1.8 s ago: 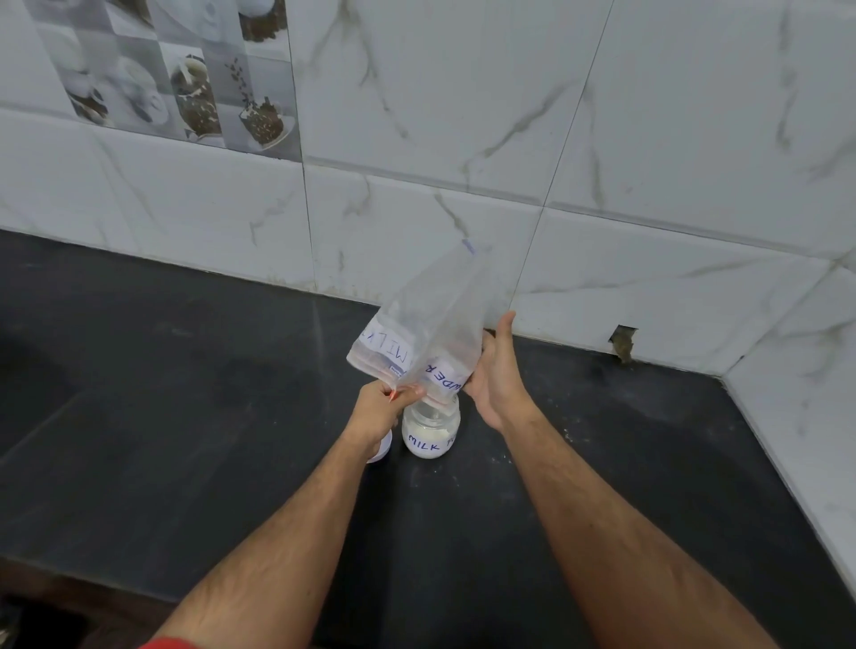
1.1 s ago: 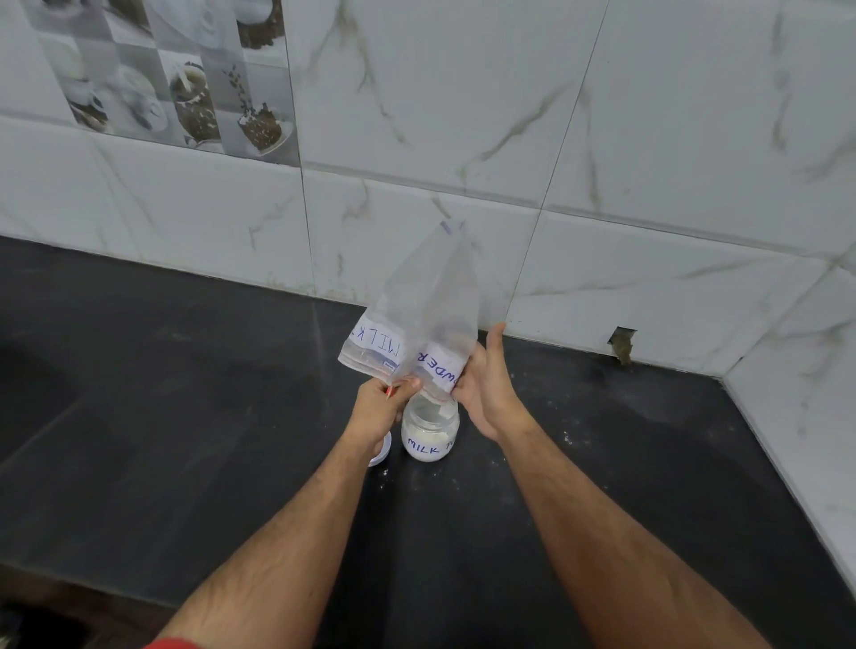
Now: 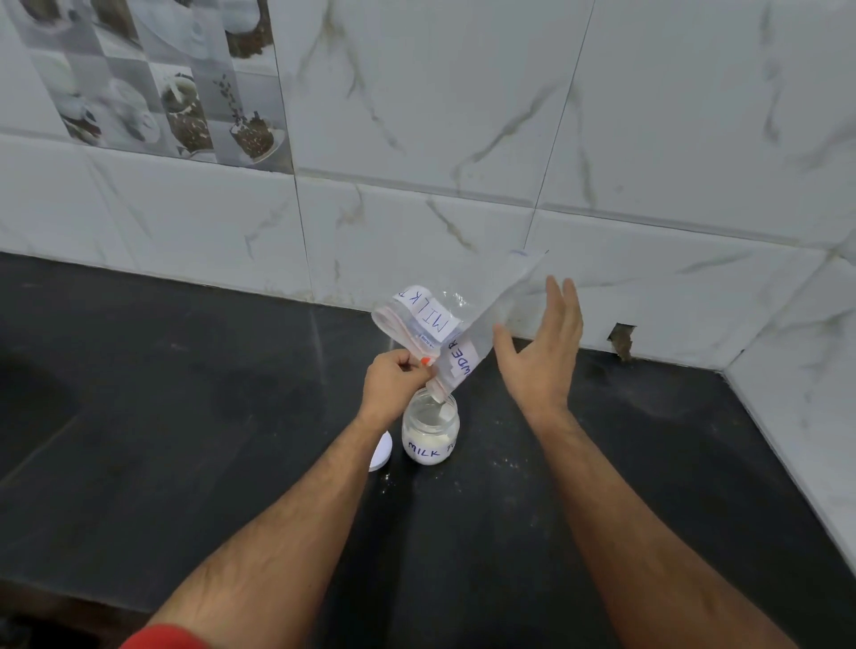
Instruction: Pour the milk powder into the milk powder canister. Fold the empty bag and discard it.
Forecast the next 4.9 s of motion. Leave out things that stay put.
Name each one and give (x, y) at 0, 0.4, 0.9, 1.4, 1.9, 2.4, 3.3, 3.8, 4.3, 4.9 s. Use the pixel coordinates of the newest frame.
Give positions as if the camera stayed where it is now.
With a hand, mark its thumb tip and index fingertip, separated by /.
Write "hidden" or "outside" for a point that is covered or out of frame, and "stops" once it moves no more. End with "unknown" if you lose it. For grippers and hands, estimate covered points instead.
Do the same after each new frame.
clear zip bag labeled milk powder: (448, 318) (476, 333) (518, 343) (566, 349) (586, 349) (574, 329) (569, 350) (573, 358) (589, 375) (566, 402)
left hand: (436, 368)/(426, 376) (469, 347)/(451, 355) (450, 307)/(456, 307) (504, 303)/(517, 295) (499, 288)/(496, 293) (514, 275)/(517, 294) (512, 327)/(510, 310) (517, 332)/(518, 331) (524, 362)/(527, 365) (507, 382)/(513, 366)
right hand: (500, 325)/(547, 280) (499, 329)/(494, 331) (555, 307)/(548, 309) (587, 297)/(581, 301) (653, 287)/(645, 290) (653, 281)/(645, 279) (629, 326)/(621, 315) (636, 330)/(630, 316) (654, 328)/(645, 316) (613, 399)/(604, 394)

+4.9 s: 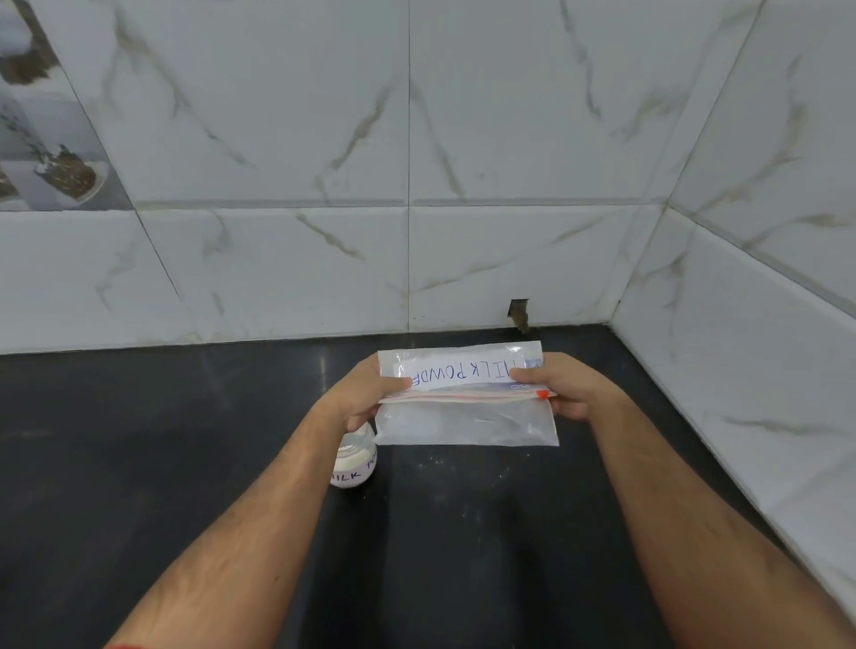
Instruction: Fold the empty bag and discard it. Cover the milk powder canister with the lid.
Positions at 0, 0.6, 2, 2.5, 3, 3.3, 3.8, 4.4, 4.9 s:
clear zip bag labeled milk powder: (465, 393) (564, 422) outside outside outside outside outside outside hidden
left hand: (410, 386)/(415, 368) (485, 409)/(529, 437) outside outside outside outside outside outside outside/(332, 552)
right hand: (508, 379)/(501, 374) (610, 455)/(606, 439) outside outside outside outside outside outside (425, 628)/(453, 553)

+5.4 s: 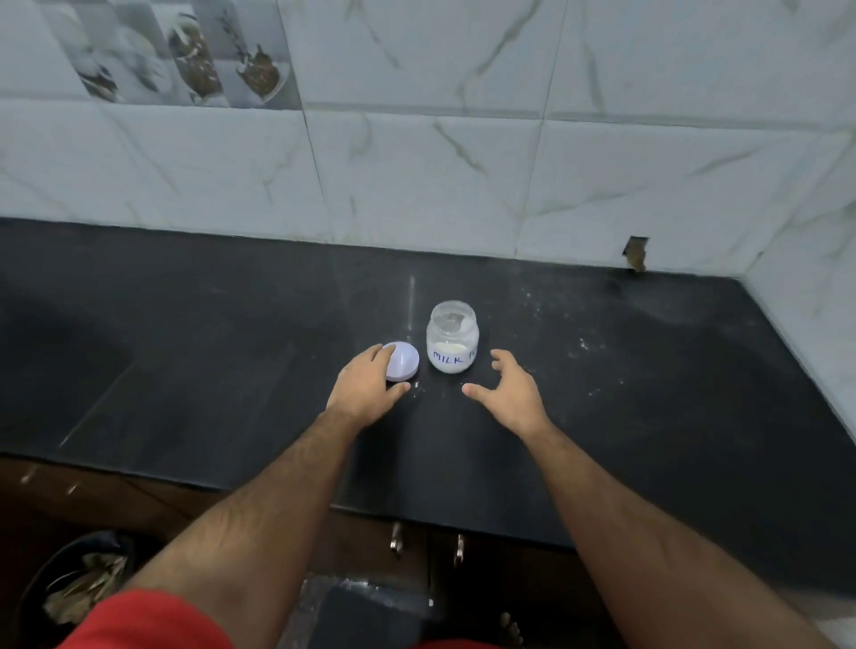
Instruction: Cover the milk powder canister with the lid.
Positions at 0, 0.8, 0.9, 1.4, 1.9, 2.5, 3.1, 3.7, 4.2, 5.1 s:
clear labeled milk powder jar: (452, 339) (459, 326) (466, 321) (500, 332) (533, 317) (531, 303) (537, 307) (549, 304) (544, 305) (551, 299)
round white lid: (400, 360) (403, 359) (404, 361) (466, 279) (519, 275) (516, 274) (525, 272) (542, 268) (535, 272) (543, 262)
left hand: (407, 382)/(389, 343) (418, 376)/(401, 328) (417, 379)/(406, 333) (477, 257)/(455, 265) (529, 276)/(523, 271) (533, 257)/(528, 281) (519, 265)/(520, 270) (545, 261)/(517, 265) (560, 254)/(530, 259) (569, 253)/(545, 247)
right hand: (463, 387)/(494, 353) (437, 348)/(475, 321) (443, 345)/(482, 316) (484, 352)/(514, 316) (518, 333)/(534, 306) (510, 327)/(548, 280) (526, 311)/(533, 301) (532, 312)/(555, 290) (522, 313)/(555, 286) (533, 305)/(562, 276)

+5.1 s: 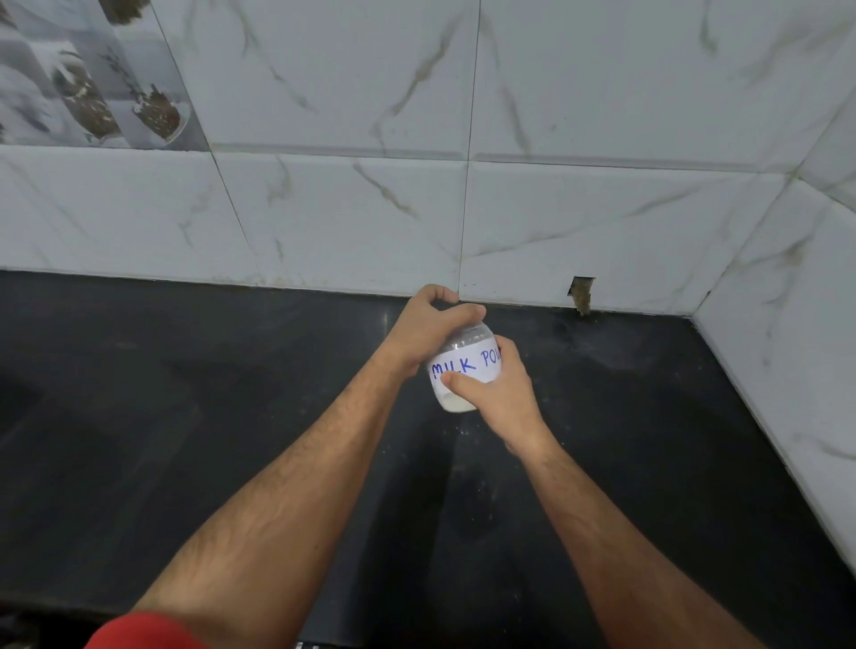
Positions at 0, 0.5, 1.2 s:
clear labeled milk powder jar: (464, 365) (466, 375) (406, 349)
round white lid: (457, 321) (461, 334) (403, 323)
left hand: (482, 314)/(459, 304) (435, 314)/(450, 341) (388, 336)/(386, 325)
right hand: (444, 374)/(481, 336) (448, 392)/(483, 351) (406, 371)/(420, 337)

